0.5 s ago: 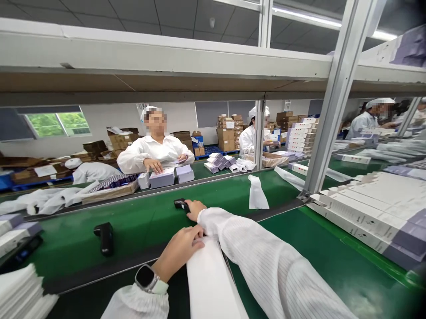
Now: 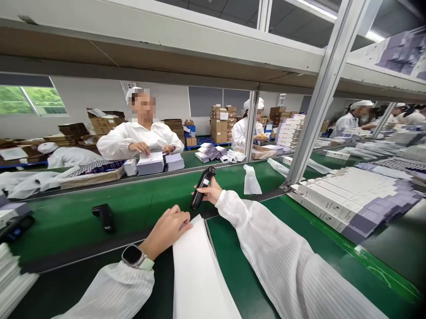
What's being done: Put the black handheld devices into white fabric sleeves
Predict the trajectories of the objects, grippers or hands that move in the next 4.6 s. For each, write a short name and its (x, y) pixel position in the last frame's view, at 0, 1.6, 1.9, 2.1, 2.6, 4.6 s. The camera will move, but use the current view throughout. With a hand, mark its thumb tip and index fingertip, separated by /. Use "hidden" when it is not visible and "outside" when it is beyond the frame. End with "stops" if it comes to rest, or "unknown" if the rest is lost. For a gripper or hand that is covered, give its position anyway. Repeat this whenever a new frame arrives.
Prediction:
black handheld device: (104, 217) (104, 217) (104, 217) (104, 217) (173, 195) hidden
white fabric sleeve: (200, 270) hidden (239, 173) (231, 175) (271, 170) (271, 170)
white fabric sleeve: hidden hidden (199, 245) (199, 245) (199, 245) (213, 234)

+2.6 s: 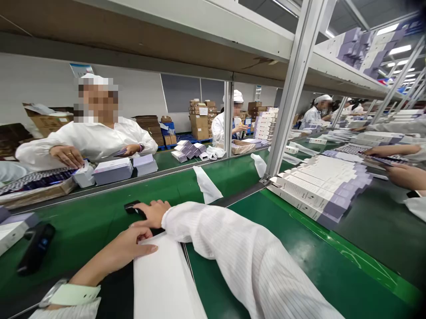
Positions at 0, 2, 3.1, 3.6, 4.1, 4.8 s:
black handheld device: (37, 248) hidden (151, 198) (159, 193) (149, 203) hidden
white fabric sleeve: (164, 279) (165, 278) (174, 198) stops
white fabric sleeve: hidden hidden (165, 285) (167, 290) (164, 286) (146, 295)
right hand: (132, 225)/(135, 205) (148, 214)/(150, 229) (158, 205)/(158, 198) (159, 192)/(172, 166) (145, 199)/(155, 185) (139, 267)/(126, 239)

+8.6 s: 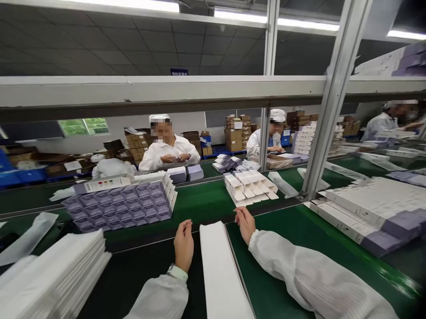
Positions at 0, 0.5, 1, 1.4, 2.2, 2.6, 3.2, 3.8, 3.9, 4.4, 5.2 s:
white fabric sleeve: (222, 270) (222, 270) (222, 270) (222, 270) (222, 270) (222, 270) (215, 244) (216, 237) (216, 237) (217, 238) (214, 243)
left hand: (187, 221)/(190, 219) (208, 224)/(206, 216) (210, 225)/(212, 223) (202, 220)/(203, 217) (197, 221)/(198, 219) (199, 222)/(199, 219) (209, 224)/(214, 224) (213, 221)/(214, 224) (213, 221)/(214, 224) (211, 221)/(212, 219) (214, 223)/(216, 225)
right hand: (236, 209)/(232, 210) (215, 223)/(213, 220) (215, 223)/(214, 222) (217, 221)/(215, 217) (228, 212)/(225, 216) (220, 217)/(219, 217) (213, 224)/(211, 219) (218, 222)/(213, 220) (219, 221)/(213, 220) (217, 220)/(212, 220) (214, 220)/(216, 226)

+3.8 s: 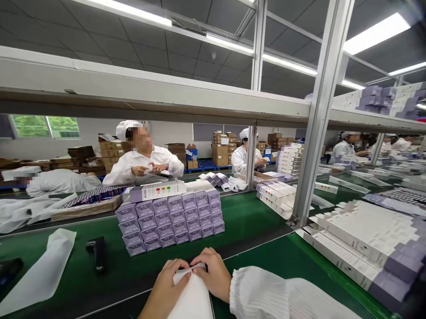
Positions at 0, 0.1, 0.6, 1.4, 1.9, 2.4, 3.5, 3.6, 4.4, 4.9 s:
black handheld device: (98, 253) (98, 253) (98, 253) (98, 253) (98, 253) (149, 237) (207, 215) (211, 212) (199, 235) hidden
white fabric sleeve: (192, 297) (192, 296) (193, 299) (187, 311) (186, 306) (179, 310) (198, 313) (198, 314) (193, 313) (179, 290)
left hand: (190, 271)/(191, 273) (190, 270)/(192, 273) (187, 270)/(189, 266) (191, 277)/(193, 278) (181, 266)/(177, 278) (183, 272)/(183, 278) (182, 254)/(182, 269) (181, 254)/(181, 270) (189, 254)/(187, 270) (184, 221)/(190, 228)
right hand: (198, 269)/(191, 267) (199, 269)/(191, 267) (195, 267)/(188, 268) (191, 269)/(193, 278) (194, 263)/(197, 270) (166, 244)/(166, 228) (210, 203)/(216, 191) (212, 206)/(219, 193) (203, 215)/(204, 206) (206, 261)/(185, 231)

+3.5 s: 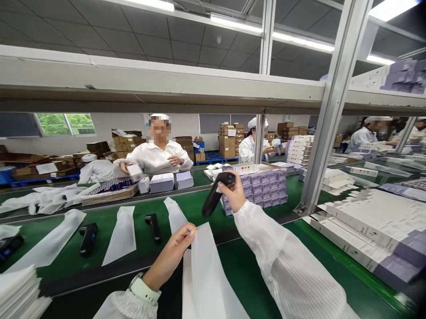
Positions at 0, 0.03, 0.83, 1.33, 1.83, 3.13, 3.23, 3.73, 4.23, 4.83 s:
black handheld device: (216, 192) (219, 189) (210, 208) hidden hidden hidden hidden hidden hidden hidden
black handheld device: (154, 227) (154, 227) (154, 227) (154, 227) (154, 227) (206, 205) (206, 204) (208, 202) (201, 213) hidden
white fabric sleeve: (210, 275) (210, 275) (206, 272) (191, 251) (211, 221) (245, 205) stops
white fabric sleeve: hidden hidden hidden hidden (194, 282) (202, 283) (202, 286) (203, 282) (209, 281) (209, 270)
left hand: (194, 231)/(194, 243) (193, 232)/(194, 244) (201, 231)/(199, 244) (195, 202)/(201, 208) (195, 211)/(197, 202) (196, 247)/(199, 244) (198, 246)/(196, 234) (200, 243)/(200, 247) (202, 248)/(196, 254) (203, 220)/(198, 230)
right hand: (217, 188)/(224, 178) (220, 191)/(226, 179) (212, 198)/(213, 191) (215, 235)/(196, 212) (227, 180)/(224, 182) (208, 199)/(215, 185) (208, 199)/(215, 185) (210, 197)/(217, 184) (202, 207)/(209, 189) (209, 233)/(202, 239)

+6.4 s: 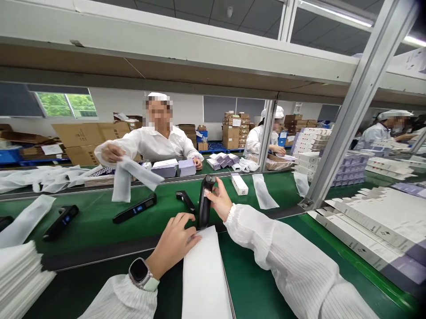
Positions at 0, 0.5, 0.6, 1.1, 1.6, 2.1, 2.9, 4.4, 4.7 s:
black handheld device: (186, 201) (186, 201) (186, 201) (186, 201) (209, 183) (189, 208) hidden hidden hidden
black handheld device: (134, 209) (134, 209) (134, 209) (134, 209) (134, 209) (134, 209) (134, 209) (207, 199) (203, 203)
white fabric sleeve: (205, 275) (205, 264) (202, 261) (238, 191) (252, 193) stops
white fabric sleeve: hidden hidden hidden (203, 264) (204, 268) (204, 275) (219, 265) (262, 193) (262, 193)
left hand: (198, 234)/(194, 239) (195, 215)/(190, 223) (193, 210)/(189, 217) (202, 241)/(197, 238) (197, 234)/(198, 238) (197, 236)/(193, 238) (203, 209)/(198, 225) (200, 238)/(197, 238) (200, 235)/(195, 238)
right hand: (206, 191)/(212, 178) (197, 210)/(197, 211) (198, 225)/(196, 228) (235, 169)/(235, 171) (212, 191)/(213, 181) (199, 200)/(207, 181) (211, 234)/(197, 236) (205, 201)/(214, 179) (201, 203)/(210, 182)

